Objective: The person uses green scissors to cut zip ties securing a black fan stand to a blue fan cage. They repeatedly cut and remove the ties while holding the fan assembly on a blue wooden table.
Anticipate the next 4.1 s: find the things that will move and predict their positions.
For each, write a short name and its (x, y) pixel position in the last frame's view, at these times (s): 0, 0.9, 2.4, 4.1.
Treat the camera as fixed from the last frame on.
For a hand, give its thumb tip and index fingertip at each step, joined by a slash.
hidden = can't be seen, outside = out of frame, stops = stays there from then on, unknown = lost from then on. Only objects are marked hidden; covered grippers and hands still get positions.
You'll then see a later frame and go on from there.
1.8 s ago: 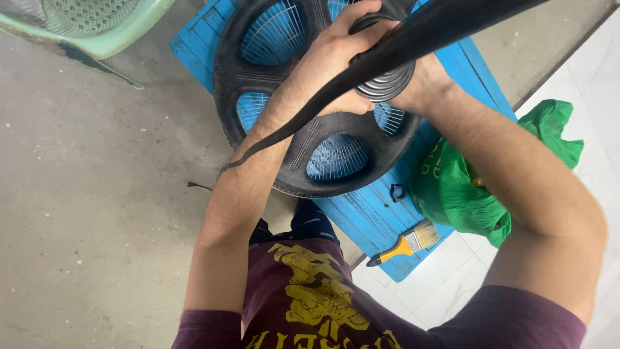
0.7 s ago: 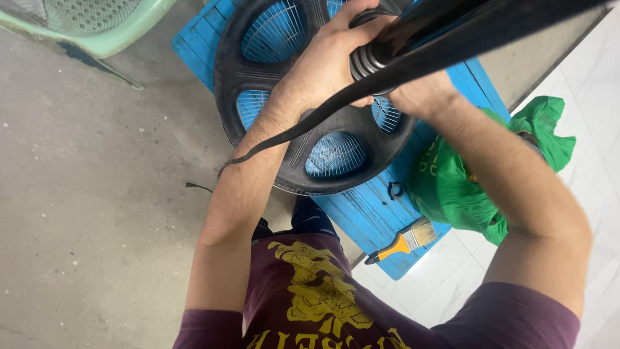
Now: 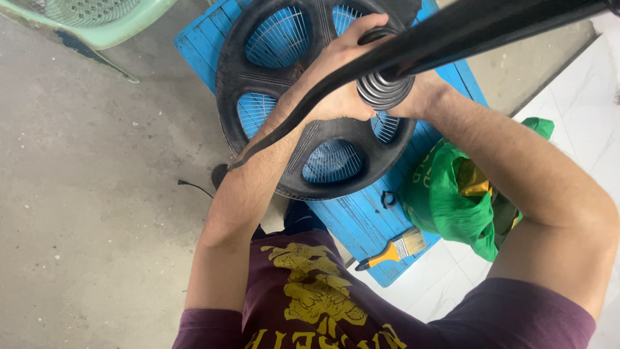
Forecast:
black fan stand with round base: (334, 80) (337, 83) (341, 88) (321, 88)
left hand: (368, 115)/(400, 45) (375, 117)/(401, 38) (376, 100)/(392, 47) (383, 105)/(382, 52)
right hand: (371, 86)/(364, 72) (371, 99)/(368, 85) (380, 111)/(378, 110) (345, 110)/(347, 100)

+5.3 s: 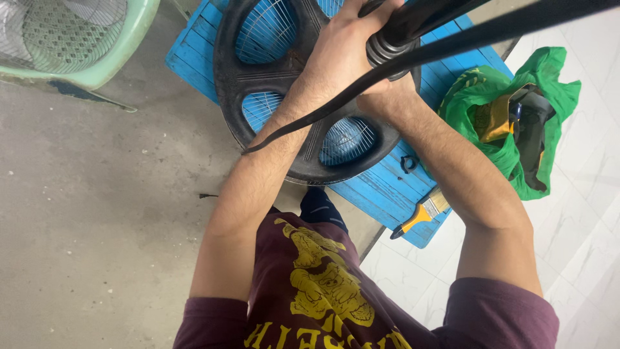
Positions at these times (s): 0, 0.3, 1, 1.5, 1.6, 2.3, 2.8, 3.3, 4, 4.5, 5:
black fan stand with round base: (334, 68) (334, 68) (341, 72) (352, 71) (353, 70) (356, 70) (354, 71) (351, 69) (353, 69) (351, 81) (352, 83)
left hand: (403, 54)/(401, 1) (407, 60)/(401, 1) (421, 67)/(408, 13) (402, 77)/(410, 2) (401, 75)/outside (409, 77)/outside (411, 78)/outside (402, 90)/outside (405, 76)/outside (378, 87)/(378, 12) (380, 99)/(385, 6)
right hand: (354, 72)/(348, 57) (350, 80)/(348, 54) (393, 87)/(400, 67) (398, 67)/(395, 44) (399, 65)/(397, 42) (390, 60)/(388, 34) (379, 52)/(383, 42) (377, 56)/(377, 42) (382, 57)/(381, 29) (384, 73)/(378, 53) (385, 76)/(370, 66)

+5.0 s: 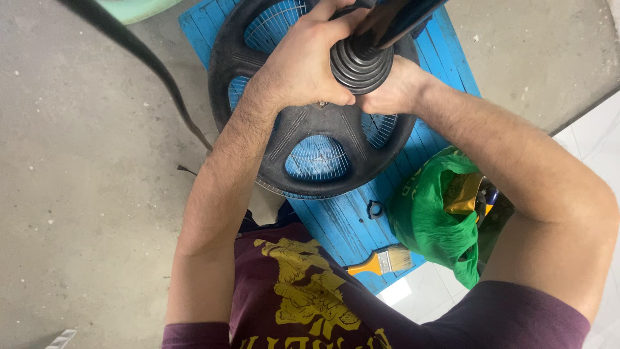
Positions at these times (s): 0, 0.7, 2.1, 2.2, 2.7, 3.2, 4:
left hand: (350, 103)/(369, 15) (349, 104)/(369, 18) (357, 101)/(376, 17) (359, 98)/(377, 13) (383, 63)/(383, 14) (386, 77)/(384, 15) (364, 90)/(375, 29)
right hand: (364, 96)/(354, 83) (350, 82)/(347, 71) (364, 81)/(360, 69) (362, 79)/(357, 69) (341, 92)/(345, 64) (351, 75)/(353, 68) (383, 90)/(386, 86)

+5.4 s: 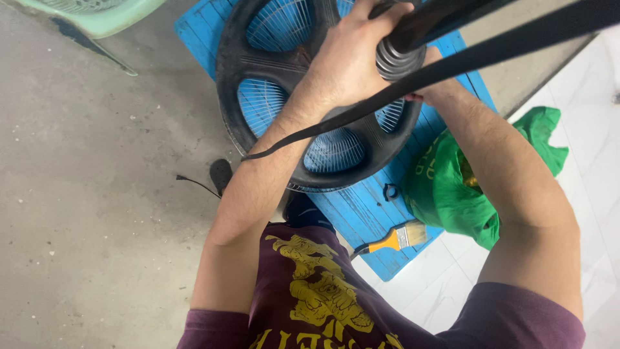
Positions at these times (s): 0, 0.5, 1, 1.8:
black fan stand with round base: (337, 72) (352, 77) (347, 71) (341, 70)
green-handled scissors: hidden (423, 100) (389, 111) (379, 110)
left hand: (408, 81)/(406, 4) (395, 83)/(404, 24) (386, 62)/(367, 17) (366, 55)/(356, 21)
right hand: (384, 67)/(387, 66) (434, 95)/(428, 104) (373, 118)/(398, 108) (359, 120)/(382, 108)

